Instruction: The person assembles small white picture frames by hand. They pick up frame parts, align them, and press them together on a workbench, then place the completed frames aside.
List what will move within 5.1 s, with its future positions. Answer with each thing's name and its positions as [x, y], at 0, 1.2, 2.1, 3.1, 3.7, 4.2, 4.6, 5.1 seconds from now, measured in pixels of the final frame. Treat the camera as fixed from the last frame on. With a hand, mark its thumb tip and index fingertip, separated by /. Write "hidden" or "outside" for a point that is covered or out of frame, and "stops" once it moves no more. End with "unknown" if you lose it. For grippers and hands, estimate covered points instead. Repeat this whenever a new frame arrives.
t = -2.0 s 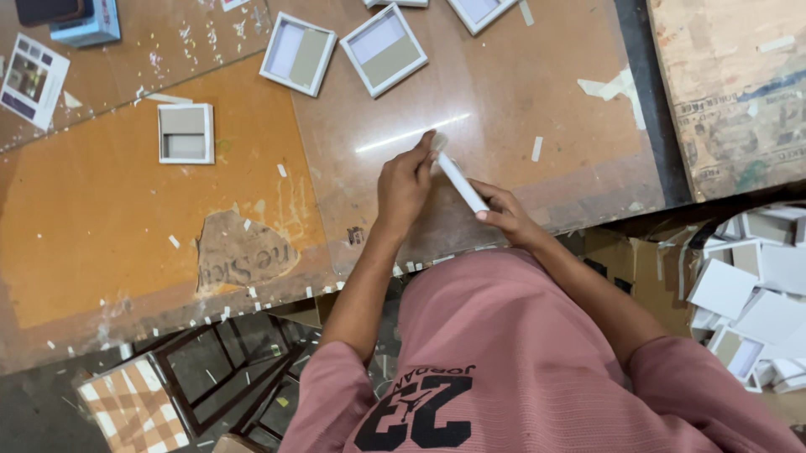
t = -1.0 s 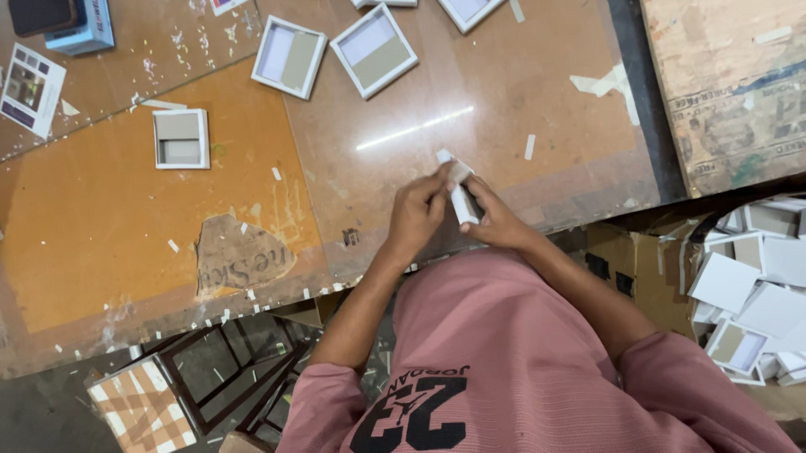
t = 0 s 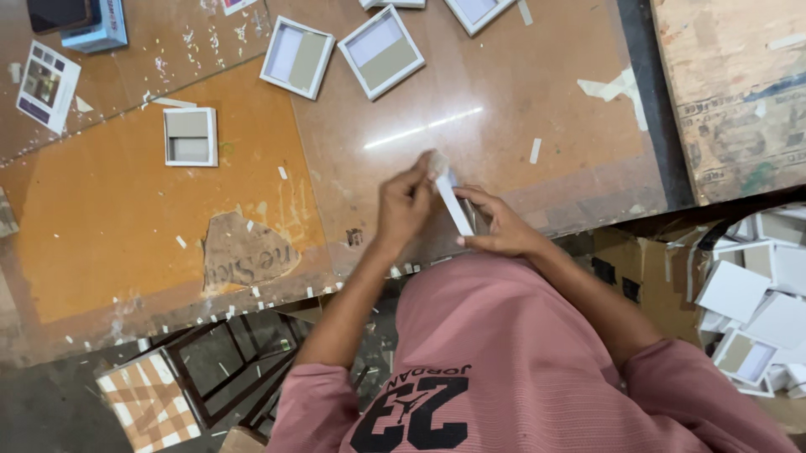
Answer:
white square frame box: [455, 205] [442, 170] [438, 189] [447, 180] [478, 158] [477, 161] [461, 174] [496, 171]
small flat scraper tool: [437, 165] [410, 126] [454, 205] [459, 209] [431, 121] [445, 190] [465, 179] [421, 248]
left hand: [427, 174]/[430, 152] [397, 146]/[399, 123] [451, 209]/[449, 191] [443, 218]/[456, 192] [458, 126]/[467, 116] [449, 196]/[455, 186] [492, 174]/[495, 170] [432, 260]/[439, 242]
right hand: [460, 242]/[450, 192] [466, 203]/[453, 195] [467, 220]/[451, 205] [472, 191]/[456, 187] [484, 200]/[511, 125] [485, 201]/[513, 133] [481, 227]/[497, 150] [509, 213]/[523, 153]

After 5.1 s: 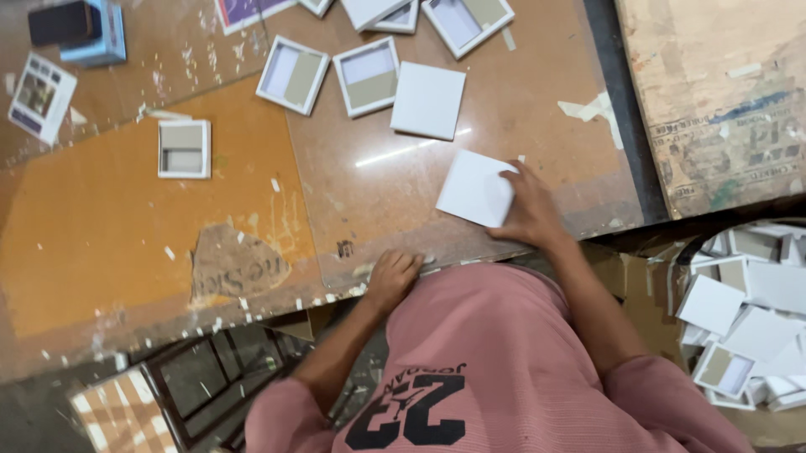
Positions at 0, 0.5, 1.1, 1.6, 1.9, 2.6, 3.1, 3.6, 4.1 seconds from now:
white square frame box: [428, 101] [428, 101] [439, 135] [459, 174] [438, 182] [420, 187] [424, 178] [416, 173] [426, 198]
small flat scraper tool: [405, 262] [413, 202] [433, 156] [451, 200] [431, 208] [424, 168] [451, 222] [395, 180] [426, 172]
left hand: [416, 274]/[423, 255] [403, 204]/[401, 201] [428, 161]/[425, 160] [445, 205]/[448, 199] [425, 211]/[427, 204] [407, 184]/[416, 157] [434, 241]/[452, 220] [391, 195]/[397, 198] [413, 189]/[424, 160]
right hand: [490, 229]/[502, 172] [711, 241]/[778, 254] [492, 116]/[470, 124] [470, 210]/[467, 178] [445, 218]/[443, 191] [441, 198]/[434, 178] [443, 200]/[438, 177] [444, 217]/[435, 186] [443, 189]/[433, 204]

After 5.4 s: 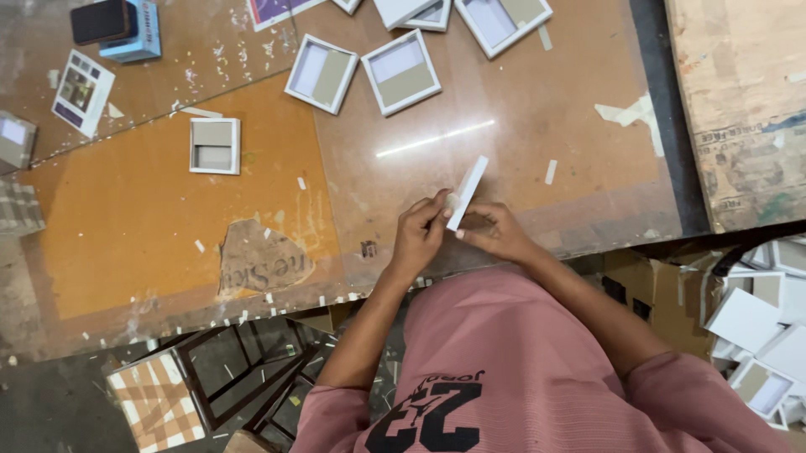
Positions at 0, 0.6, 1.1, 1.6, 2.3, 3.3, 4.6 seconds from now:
white square frame box: [467, 194] [460, 193] [447, 211] [459, 209] [476, 193] [468, 188] [449, 193]
small flat scraper tool: [450, 203] [446, 220] [430, 168] [447, 171] [455, 264] [446, 146] [421, 130]
left hand: [449, 210]/[448, 190] [445, 228]/[448, 211] [429, 173]/[431, 151] [436, 182]/[446, 159] [454, 271]/[476, 262] [438, 159]/[439, 137] [420, 140]/[417, 122]
right hand: [459, 234]/[454, 214] [459, 200]/[454, 192] [451, 199]/[436, 188] [457, 201]/[446, 191] [479, 189]/[473, 168] [478, 224]/[475, 224] [470, 225]/[467, 222]

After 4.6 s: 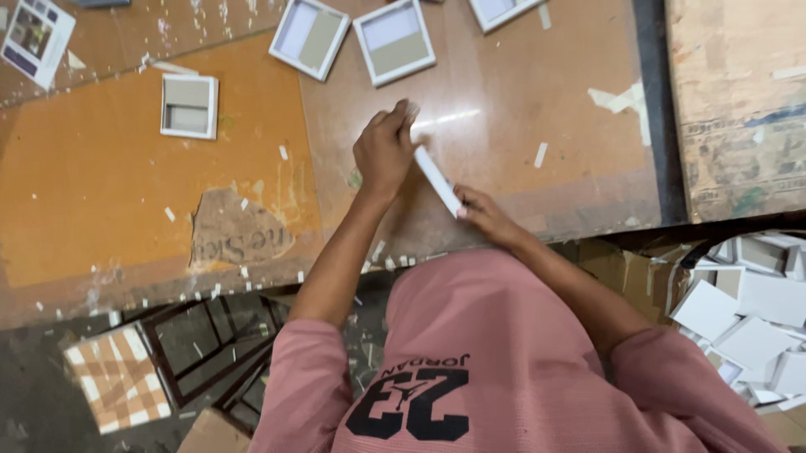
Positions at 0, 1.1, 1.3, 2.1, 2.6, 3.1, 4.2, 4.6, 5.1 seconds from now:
white square frame box: [438, 181] [455, 189] [454, 189] [443, 193] [467, 182] [471, 176] [505, 156] [503, 164] [499, 167]
small flat scraper tool: [411, 115] [421, 159] [437, 145] [398, 121] [431, 148] [432, 245] [420, 164] [450, 149] [453, 209]
left hand: [410, 125]/[407, 106] [416, 163]/[417, 144] [429, 155]/[437, 135] [402, 131]/[398, 114] [438, 148]/[445, 140] [437, 242]/[443, 236] [426, 163]/[426, 150] [454, 151]/[458, 137] [468, 205]/[476, 197]
right hand: [458, 213]/[455, 211] [453, 167]/[440, 173] [458, 172]/[444, 172] [444, 186]/[440, 179] [459, 178]/[455, 175] [466, 167]/[461, 164] [475, 183]/[482, 176] [482, 174]/[472, 164] [496, 178]/[468, 158]

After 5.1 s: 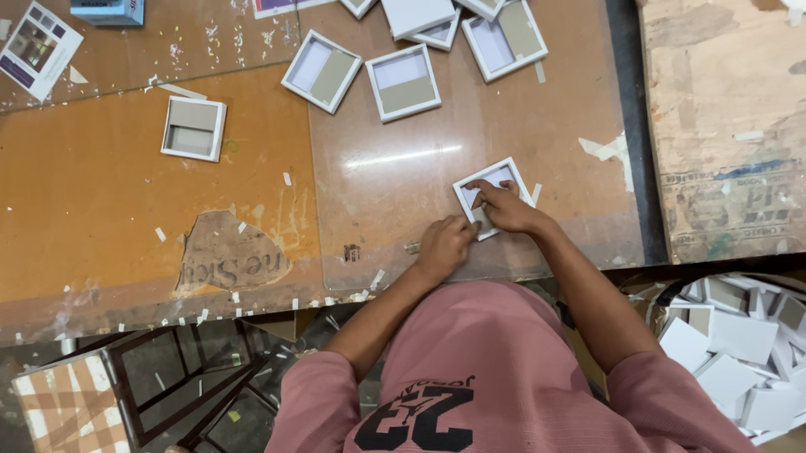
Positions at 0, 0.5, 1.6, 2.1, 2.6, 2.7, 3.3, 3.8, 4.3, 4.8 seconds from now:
white square frame box: [494, 199] [489, 203] [479, 206] [479, 212] [482, 218] [484, 222] [478, 218] [483, 204] [472, 214] [474, 225]
small flat scraper tool: [451, 235] [404, 194] [451, 246] [426, 155] [465, 181] [468, 187] [461, 260] [476, 206] [474, 234] [464, 231]
left hand: [466, 232]/[474, 225] [405, 203]/[401, 190] [445, 248]/[453, 242] [421, 162]/[424, 151] [473, 184]/[477, 173] [479, 191]/[485, 180] [467, 267]/[474, 260] [502, 224]/[505, 220] [492, 243]/[500, 234] [470, 242]/[475, 234]
right hand: [490, 209]/[465, 189] [495, 242]/[484, 238] [475, 225]/[460, 191] [472, 217]/[466, 192] [490, 223]/[518, 184] [482, 257]/[518, 191] [468, 263]/[514, 202] [465, 258]/[527, 198] [482, 258]/[491, 214] [505, 234]/[488, 217]

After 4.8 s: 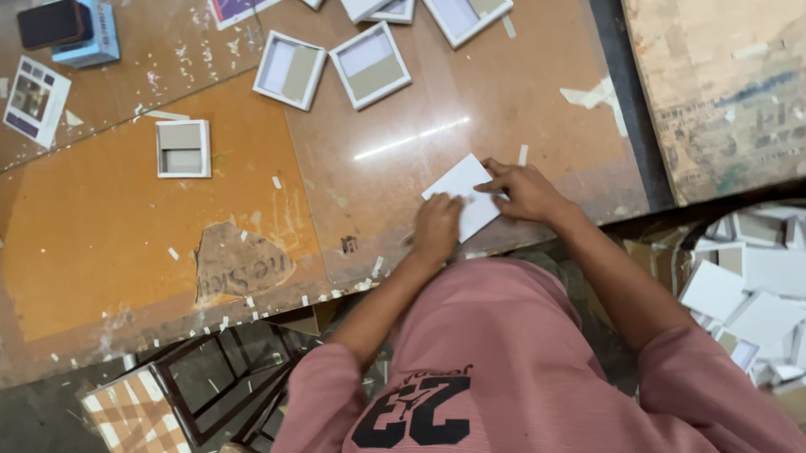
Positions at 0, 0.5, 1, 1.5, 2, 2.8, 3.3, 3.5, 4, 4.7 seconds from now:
white square frame box: [463, 198] [485, 193] hidden hidden hidden hidden hidden hidden hidden hidden
white square frame box: [370, 65] [370, 65] [370, 65] [418, 166] [428, 188] [428, 163] [431, 151] [446, 148] [443, 137] [437, 163]
small flat scraper tool: [453, 205] [409, 238] [378, 150] [376, 185] [400, 209] [391, 229] [412, 200] [400, 196] [411, 158] [406, 205]
left hand: [461, 216]/[465, 207] [401, 247]/[407, 236] [377, 155]/[377, 158] [370, 192]/[370, 176] [392, 213]/[398, 203] [389, 250]/[388, 232] [404, 209]/[407, 191] [399, 209]/[396, 196] [409, 165]/[408, 152] [407, 211]/[404, 200]
right hand: [496, 201]/[476, 186] [466, 227]/[485, 172] [509, 145]/[523, 109] [421, 174]/[401, 160] [436, 199]/[421, 187] [444, 172]/[435, 157] [440, 151]/[445, 132] [447, 156]/[445, 141] [460, 171]/[458, 168] [444, 180]/[428, 178]

